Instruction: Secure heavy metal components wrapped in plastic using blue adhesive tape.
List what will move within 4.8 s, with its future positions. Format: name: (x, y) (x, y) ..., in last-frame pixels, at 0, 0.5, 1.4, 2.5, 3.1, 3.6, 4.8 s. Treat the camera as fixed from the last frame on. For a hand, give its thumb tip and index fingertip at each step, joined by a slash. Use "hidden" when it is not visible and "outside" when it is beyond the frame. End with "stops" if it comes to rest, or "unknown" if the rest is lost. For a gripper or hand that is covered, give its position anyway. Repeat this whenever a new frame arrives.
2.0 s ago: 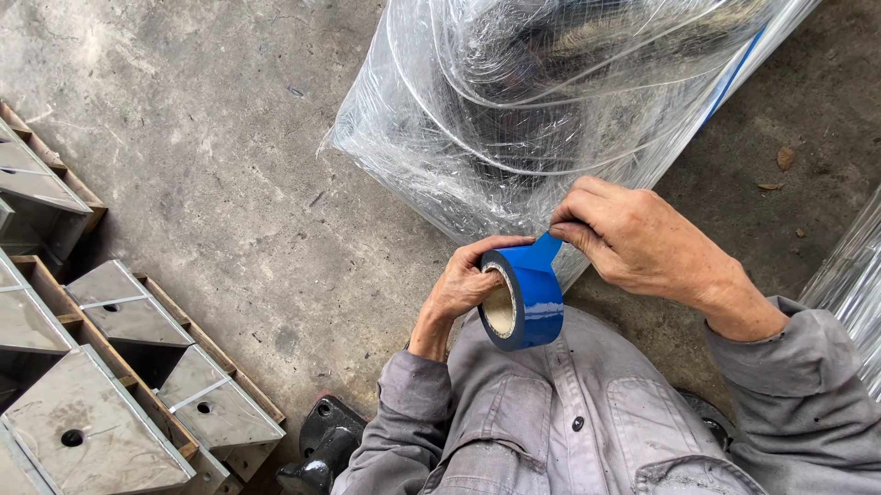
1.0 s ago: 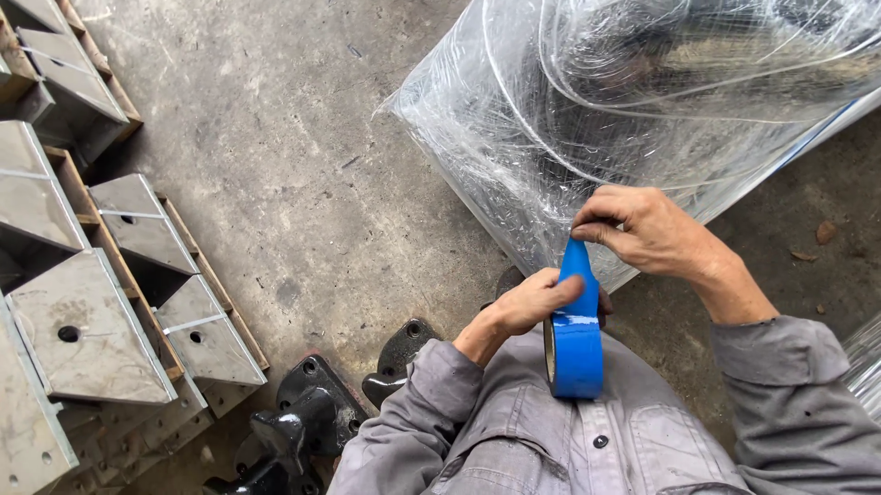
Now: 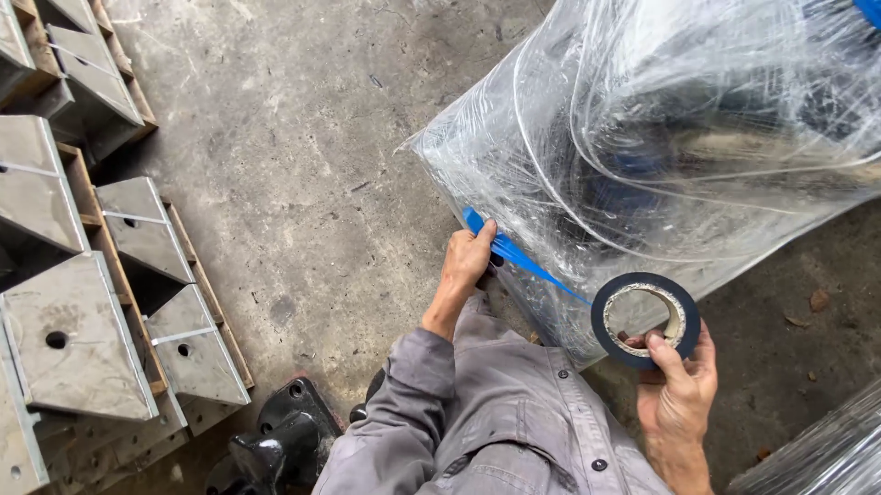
roll of blue adhesive tape: (644, 320) (568, 282) (593, 264) (538, 295) (695, 308) hidden (673, 173)
left hand: (492, 221)/(494, 254) (471, 220)/(476, 220) (475, 146)/(487, 142) (485, 161)/(488, 163) (505, 123)/(511, 126) (491, 72)/(496, 74) (499, 141)/(491, 149)
right hand: (653, 343)/(684, 312) (572, 312)/(599, 291) (611, 293)/(590, 271) (539, 350)/(537, 318) (670, 334)/(708, 322) (748, 320)/(751, 301) (607, 157)/(641, 178)

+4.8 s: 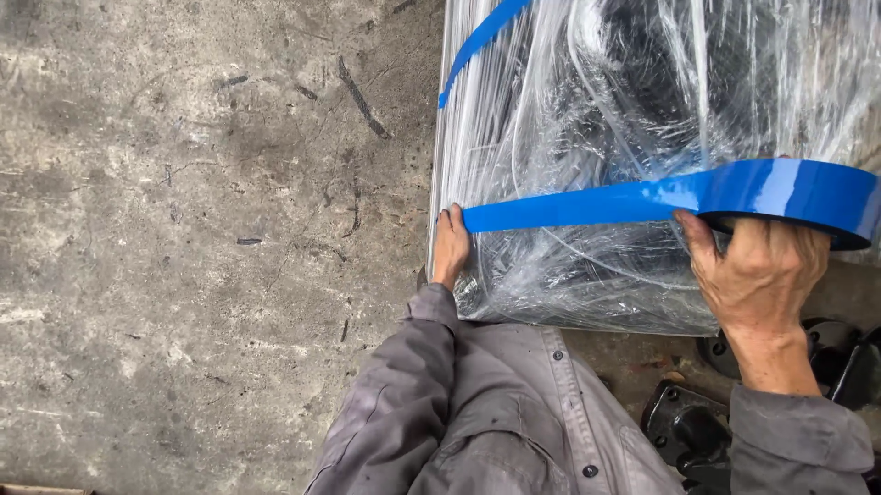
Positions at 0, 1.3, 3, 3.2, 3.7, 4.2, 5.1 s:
roll of blue adhesive tape: (787, 203) outside outside outside outside outside (768, 195)
left hand: (453, 207)/(443, 209) (723, 295)/(639, 242) outside outside outside (872, 242)/outside outside
right hand: (680, 227)/(728, 212) outside outside outside outside outside (791, 224)/(772, 202)

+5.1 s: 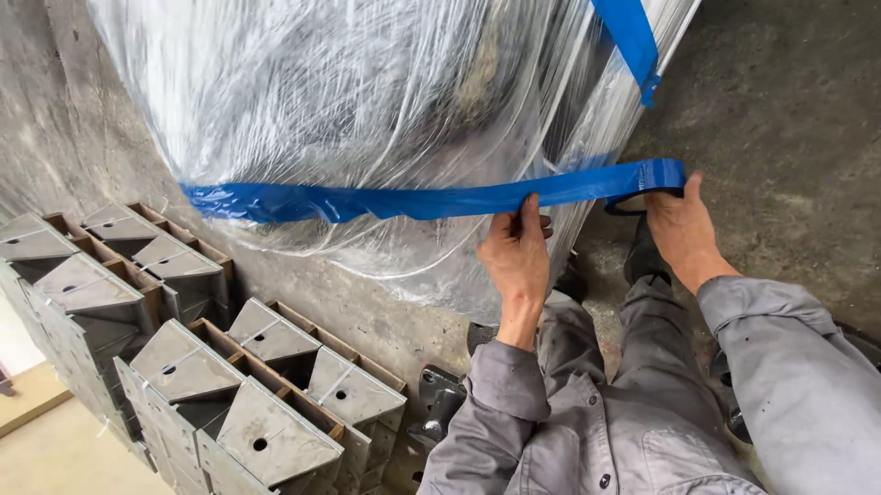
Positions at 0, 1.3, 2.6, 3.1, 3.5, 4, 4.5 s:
roll of blue adhesive tape: (647, 186) (642, 147) (674, 152) (660, 102) (689, 82) (696, 144) (705, 212)
left hand: (534, 199)/(535, 199) (648, 146)/(621, 170) (686, 182)/(668, 170) (696, 166)/(681, 152) (675, 159)/(660, 149) (709, 162)/(687, 160) (684, 188)/(688, 187)
right hand: (667, 223)/(657, 195) (641, 194)/(638, 175) (669, 188)/(667, 181) (630, 128)/(637, 111) (656, 111)/(664, 98) (682, 141)/(689, 138) (696, 184)/(696, 186)

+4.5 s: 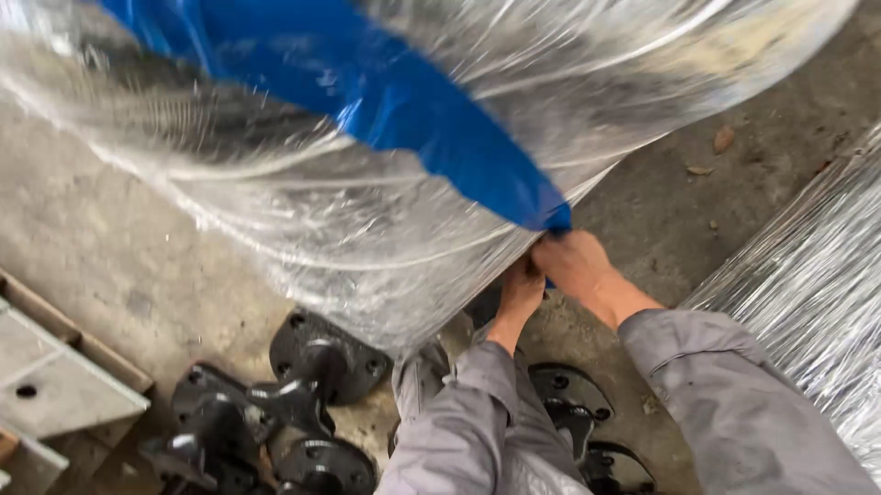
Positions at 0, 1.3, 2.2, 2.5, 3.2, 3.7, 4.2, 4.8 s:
roll of blue adhesive tape: (548, 279) (561, 284) (533, 267) (537, 256) (550, 255) (584, 330) (510, 345) (507, 334)
left hand: (542, 255)/(542, 253) (554, 262)/(547, 251) (539, 250)/(534, 242) (538, 240)/(532, 233) (550, 228)/(547, 219) (582, 328)/(580, 313) (493, 328)/(491, 324) (490, 310)/(487, 307)
right hand: (555, 260)/(554, 261) (576, 257)/(567, 245) (546, 229)/(541, 223) (544, 226)/(543, 219) (559, 202)/(571, 193) (597, 209)/(555, 192) (504, 175)/(503, 174) (532, 177)/(525, 150)

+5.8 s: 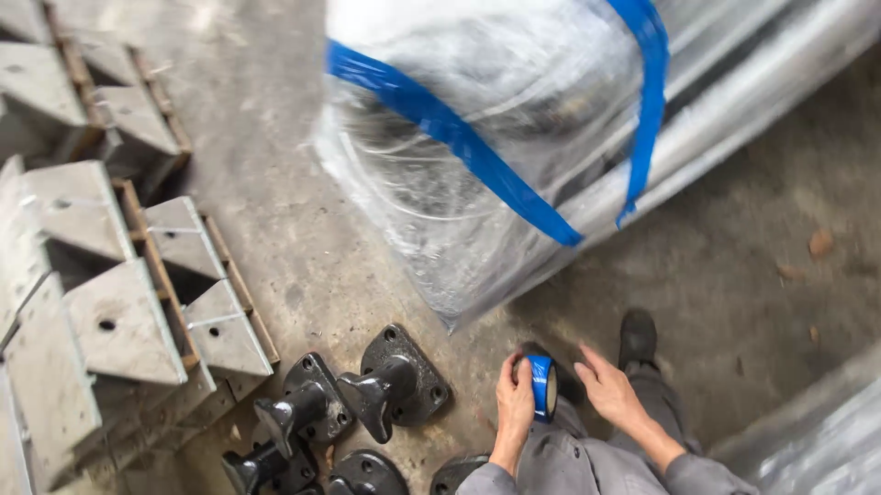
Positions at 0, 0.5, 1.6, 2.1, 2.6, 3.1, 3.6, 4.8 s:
roll of blue adhesive tape: (540, 386) (507, 375) (376, 299) (374, 297) (486, 338) (587, 221) outside outside
left hand: (524, 362)/(521, 352) (483, 347)/(490, 340) (359, 274)/(371, 271) (372, 251)/(384, 248) (499, 302)/(510, 302) (609, 178)/(612, 175) outside unknown
right hand: (575, 367)/(579, 341) (396, 169)/(389, 116) (473, 217)/(529, 180) (489, 344)/(514, 336) outside (647, 348)/(661, 347) (868, 193)/outside outside

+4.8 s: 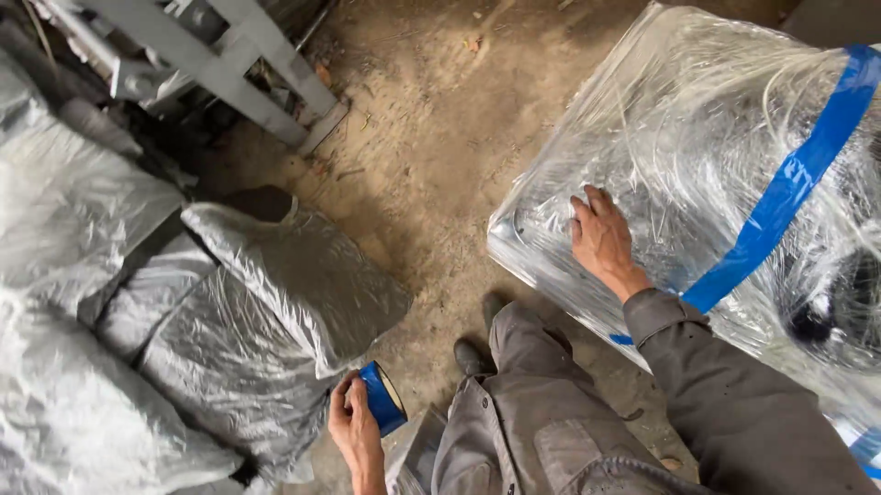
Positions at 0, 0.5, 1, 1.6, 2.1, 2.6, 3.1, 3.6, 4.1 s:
roll of blue adhesive tape: (379, 399) (397, 228) (434, 178) (406, 239) (395, 193) (514, 202) (570, 248) (567, 254) (600, 227)
left hand: (359, 384)/(359, 376) (397, 201)/(400, 199) (434, 154)/(441, 153) (403, 219)/(407, 220) (392, 167)/(398, 168) (518, 181)/(524, 176) (562, 216)/(561, 213) (572, 220)/(567, 217) (625, 158)/(619, 157)
right hand: (571, 223)/(574, 200) (603, 265)/(600, 262) (617, 193)/(642, 161) (592, 140)/(638, 113) (532, 253)/(561, 229) (494, 238)/(509, 220) (560, 258)/(568, 253) (558, 256)/(565, 260) (578, 251)/(595, 242)

